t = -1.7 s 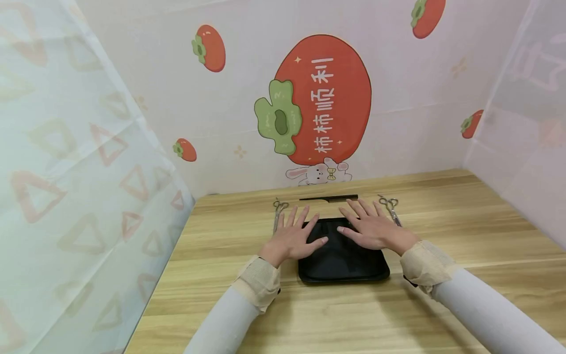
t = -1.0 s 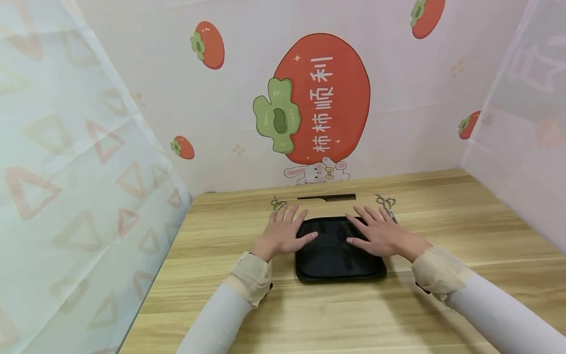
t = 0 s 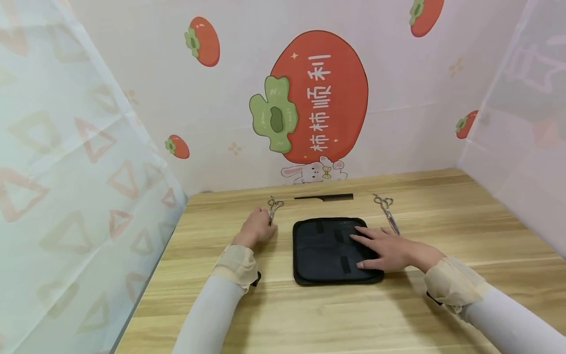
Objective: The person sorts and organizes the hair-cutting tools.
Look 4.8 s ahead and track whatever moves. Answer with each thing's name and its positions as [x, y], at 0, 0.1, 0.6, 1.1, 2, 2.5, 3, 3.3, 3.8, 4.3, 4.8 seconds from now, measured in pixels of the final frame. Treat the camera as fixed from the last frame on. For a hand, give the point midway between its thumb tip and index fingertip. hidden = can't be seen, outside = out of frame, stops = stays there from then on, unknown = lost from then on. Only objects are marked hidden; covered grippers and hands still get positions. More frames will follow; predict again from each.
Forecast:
silver cutting scissors: [272, 213] [271, 213] [272, 211] [273, 216] [276, 219] [287, 219] [302, 219] [309, 223] [322, 232] [326, 237] [334, 240]
left hand: [267, 227] [267, 228] [264, 224] [264, 228] [264, 233] [275, 230] [286, 230] [292, 233] [306, 240] [315, 243] [322, 246]

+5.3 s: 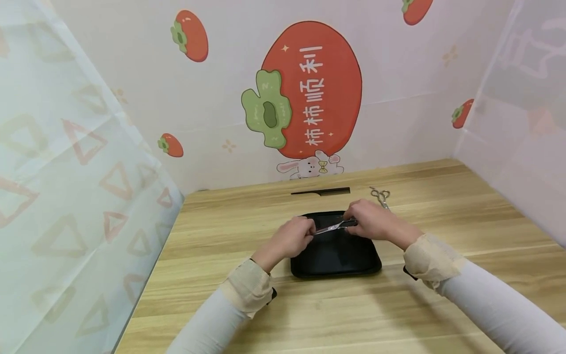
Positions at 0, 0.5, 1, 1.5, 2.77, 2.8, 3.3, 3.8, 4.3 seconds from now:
silver cutting scissors: [336, 226] [345, 221] [347, 218] [342, 218] [329, 218] [329, 218] [325, 219] stops
left hand: [309, 237] [294, 235] [295, 243] [295, 243] [306, 249] stops
right hand: [341, 227] [355, 223] [361, 223] [351, 220] [341, 221] stops

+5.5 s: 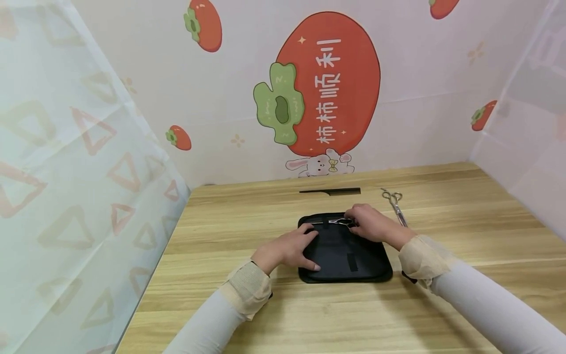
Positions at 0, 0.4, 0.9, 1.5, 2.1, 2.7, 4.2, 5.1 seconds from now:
silver thinning shears: [397, 208] [397, 208] [397, 208] [397, 208] [397, 208] [404, 210] [400, 223] [380, 224]
right hand: [343, 225] [342, 226] [342, 227] [353, 227] [387, 218] [400, 219] [410, 232] [387, 233]

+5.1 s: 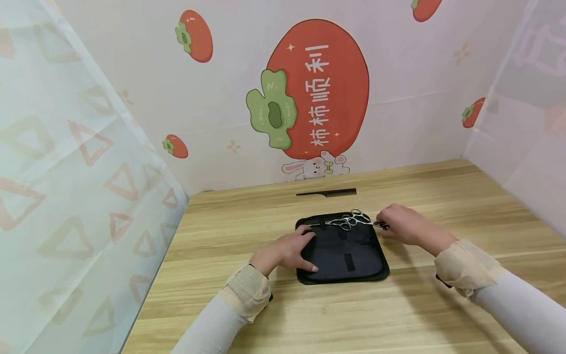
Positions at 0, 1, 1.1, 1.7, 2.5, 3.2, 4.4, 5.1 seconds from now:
silver thinning shears: [368, 222] [346, 235] [345, 236] [334, 240] [327, 244] [316, 238] [318, 237] [326, 236]
right hand: [381, 232] [360, 241] [358, 241] [344, 245] [335, 247] [361, 240] [358, 250] unknown

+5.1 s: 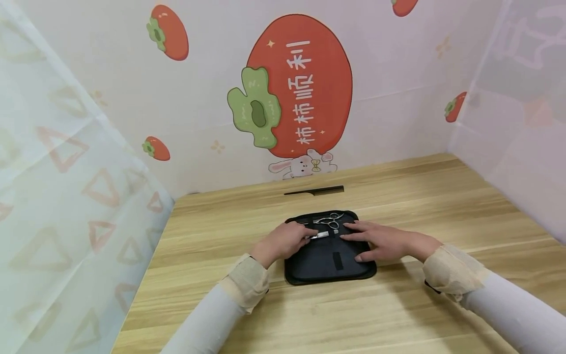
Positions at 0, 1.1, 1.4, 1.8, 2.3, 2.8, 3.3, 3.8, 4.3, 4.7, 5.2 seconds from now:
silver thinning shears: [313, 236] [321, 234] [321, 234] [320, 234] [319, 234] [318, 234] [322, 234] [324, 233] stops
left hand: [310, 238] [316, 236] [317, 236] [313, 236] [309, 234] [295, 239] [303, 237] [307, 237] [313, 237] [311, 234] [303, 207]

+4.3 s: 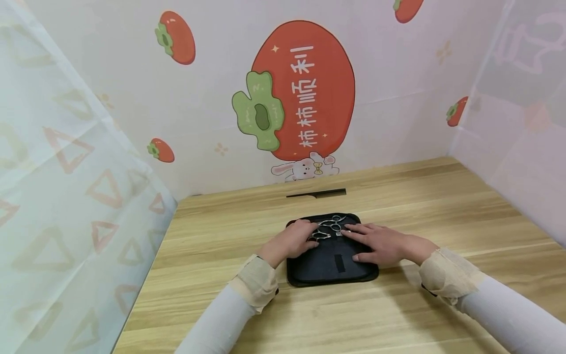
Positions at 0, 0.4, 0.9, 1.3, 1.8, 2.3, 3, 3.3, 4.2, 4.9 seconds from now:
black tail comb: [317, 194] [317, 194] [317, 194] [318, 194] [320, 201] [318, 206] [311, 204] [309, 206] [316, 229] [323, 250]
left hand: [315, 239] [314, 235] [305, 209] [299, 198] [298, 207] [291, 213] [287, 215] [285, 218] [287, 241] [297, 261]

